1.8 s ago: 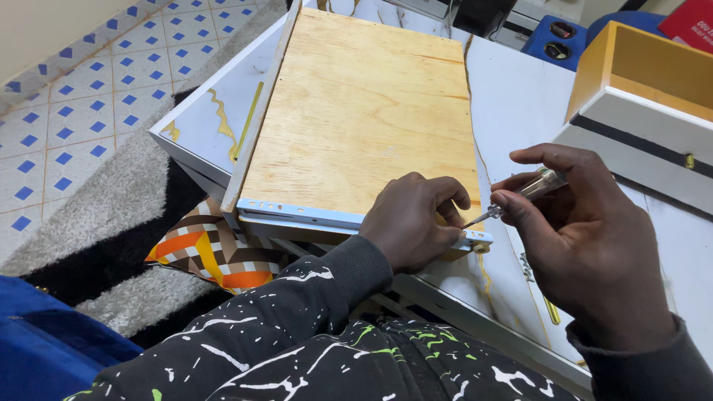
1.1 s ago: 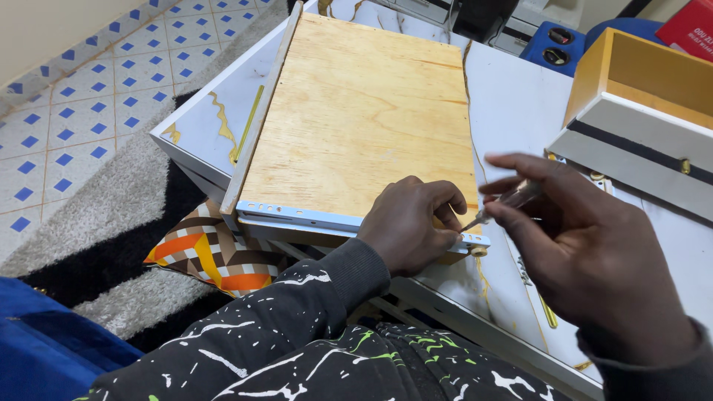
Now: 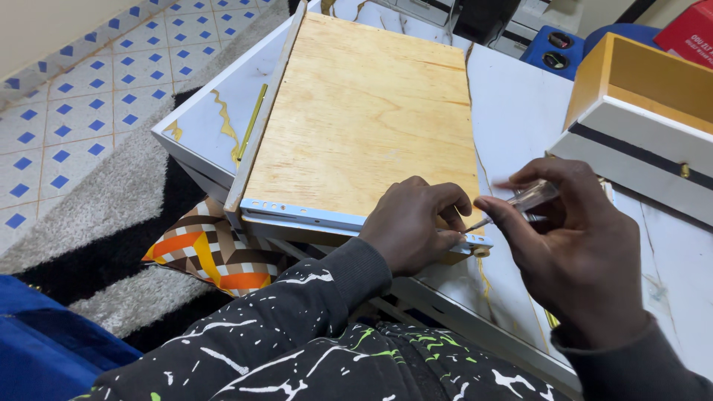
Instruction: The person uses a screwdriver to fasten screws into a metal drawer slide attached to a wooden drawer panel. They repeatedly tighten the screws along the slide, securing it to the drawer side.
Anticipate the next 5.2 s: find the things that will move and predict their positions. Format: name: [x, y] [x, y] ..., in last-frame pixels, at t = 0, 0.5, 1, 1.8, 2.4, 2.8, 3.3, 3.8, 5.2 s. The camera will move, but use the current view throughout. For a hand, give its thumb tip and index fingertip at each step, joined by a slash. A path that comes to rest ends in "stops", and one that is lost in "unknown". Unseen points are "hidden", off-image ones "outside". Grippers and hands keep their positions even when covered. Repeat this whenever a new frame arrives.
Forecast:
clear-handled tester screwdriver: [518, 203] [524, 217] [507, 205] [515, 210] [512, 215] [526, 211] [516, 213] [509, 215] [516, 206]
right hand: [484, 208]/[519, 171] [490, 215]/[521, 195] [478, 221]/[505, 204] [498, 226]/[519, 194] [488, 220]/[512, 203] [494, 219]/[532, 204] [510, 227]/[529, 209] [489, 226]/[501, 188] [496, 219]/[517, 187]

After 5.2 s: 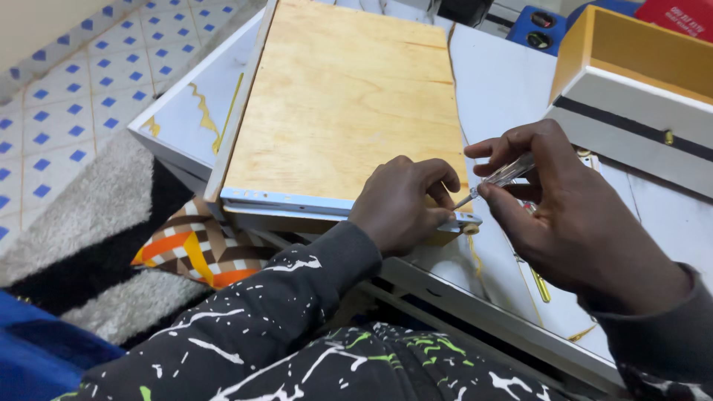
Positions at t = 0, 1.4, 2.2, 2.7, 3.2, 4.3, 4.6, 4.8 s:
clear-handled tester screwdriver: [500, 178] hidden hidden [463, 169] [353, 173] [339, 172] stops
left hand: [448, 214]/[449, 191] [447, 211]/[450, 187] [235, 189]/[225, 164] [289, 211]/[279, 189] [298, 212]/[286, 192] [298, 216]/[287, 198] [297, 219]/[291, 203] [308, 209]/[296, 206]
right hand: [480, 192]/[500, 159] [538, 261]/[544, 266] [549, 255]/[556, 260] [428, 188]/[430, 192] [327, 192]/[330, 200] [308, 198]/[334, 203] stops

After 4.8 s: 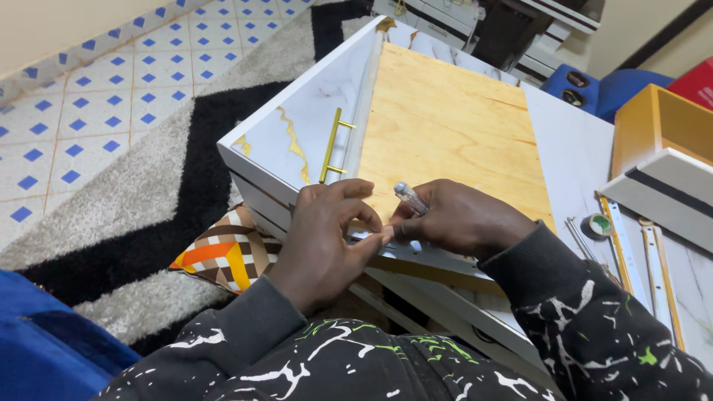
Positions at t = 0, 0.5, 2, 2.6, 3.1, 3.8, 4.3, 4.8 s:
clear-handled tester screwdriver: [414, 203] [420, 206] [436, 184] [438, 188] [431, 188] [420, 185] [421, 189] [429, 192]
right hand: [385, 228]/[402, 235] [391, 225]/[401, 234] [437, 183]/[449, 141] [436, 193]/[445, 156] [404, 191]/[419, 149] [402, 189]/[416, 133] [387, 199]/[406, 130] [407, 204]/[424, 169]

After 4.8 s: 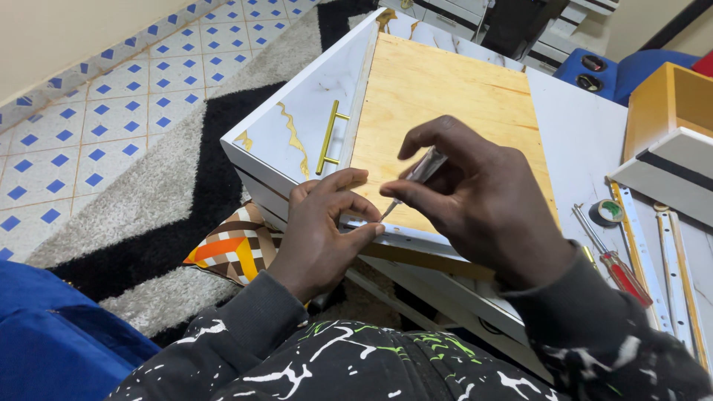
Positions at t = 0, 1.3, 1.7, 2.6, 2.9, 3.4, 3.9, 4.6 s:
clear-handled tester screwdriver: [413, 180] [403, 193] [384, 189] [412, 184] [414, 187] [418, 188] [411, 192] [407, 188]
left hand: [380, 235]/[374, 225] [380, 233]/[375, 223] [380, 235]/[374, 229] [362, 239]/[346, 178] [375, 237]/[366, 203] [375, 236]/[367, 220] stops
right hand: [392, 193]/[407, 158] [380, 208]/[386, 158] [385, 209]/[373, 144] [386, 196]/[412, 148] [400, 196]/[417, 150] [395, 199]/[420, 149] [386, 203]/[405, 159] [387, 205]/[392, 155]

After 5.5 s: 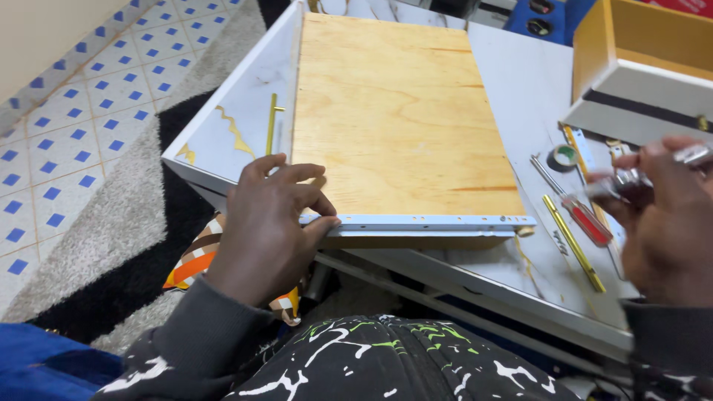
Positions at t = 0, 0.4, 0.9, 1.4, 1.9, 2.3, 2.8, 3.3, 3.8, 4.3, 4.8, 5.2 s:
clear-handled tester screwdriver: [644, 176] [620, 216] [593, 262] stops
left hand: [332, 224]/[326, 219] [427, 222]/[418, 209] [467, 229]/[463, 216] [462, 228]/[456, 214] [448, 228]/[439, 216] [473, 226]/[466, 216] [490, 229]/[483, 215] [492, 230]/[484, 216] [506, 231]/[494, 220] [511, 228]/[498, 226] [514, 234]/[501, 225] [514, 225]/[503, 223]
right hand: [644, 154]/[668, 142] [546, 238]/[560, 224] [552, 227]/[561, 227] [551, 250]/[562, 259] [578, 242]/[571, 247] [547, 214]/[535, 218] [513, 220]/[506, 228] [535, 210]/[525, 213] [524, 219]/[518, 223] [526, 222]/[523, 221] [520, 225]/[517, 227] [529, 219]/[524, 219]

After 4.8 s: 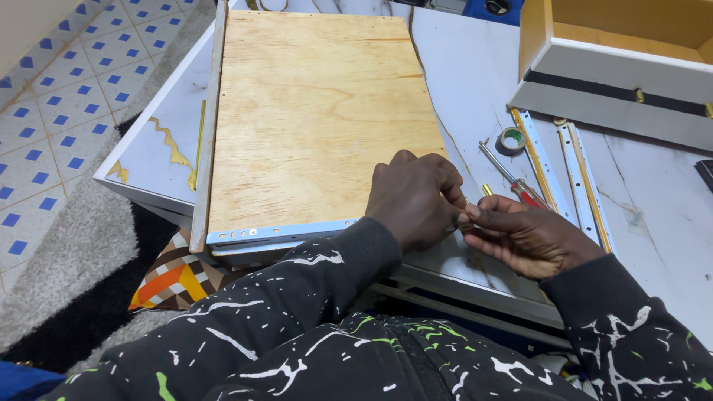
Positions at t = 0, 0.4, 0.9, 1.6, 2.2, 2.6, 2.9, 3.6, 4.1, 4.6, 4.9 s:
red-handled screwdriver: [519, 187] [519, 187] [519, 187] [519, 187] [522, 192] [571, 157] [590, 138] [509, 182] [513, 182] [514, 144] [473, 151]
left hand: [467, 220]/[455, 212] [467, 211]/[457, 209] [462, 213]/[456, 208] [464, 209]/[453, 204] [459, 216]/[453, 206] [453, 216]/[453, 200] [449, 209]/[450, 199] [453, 215]/[446, 217] [465, 219]/[452, 212] [463, 213]/[454, 207] [460, 211]/[457, 205]
right hand: [479, 209]/[478, 212] [484, 204]/[481, 204] [479, 209]/[473, 213] [475, 206]/[468, 213] [523, 202]/[541, 189] [586, 155]/[614, 139] [682, 97]/[677, 106] [566, 97]/[578, 83] [554, 101]/[570, 89] [595, 53]/[554, 84] [545, 56]/[531, 76]

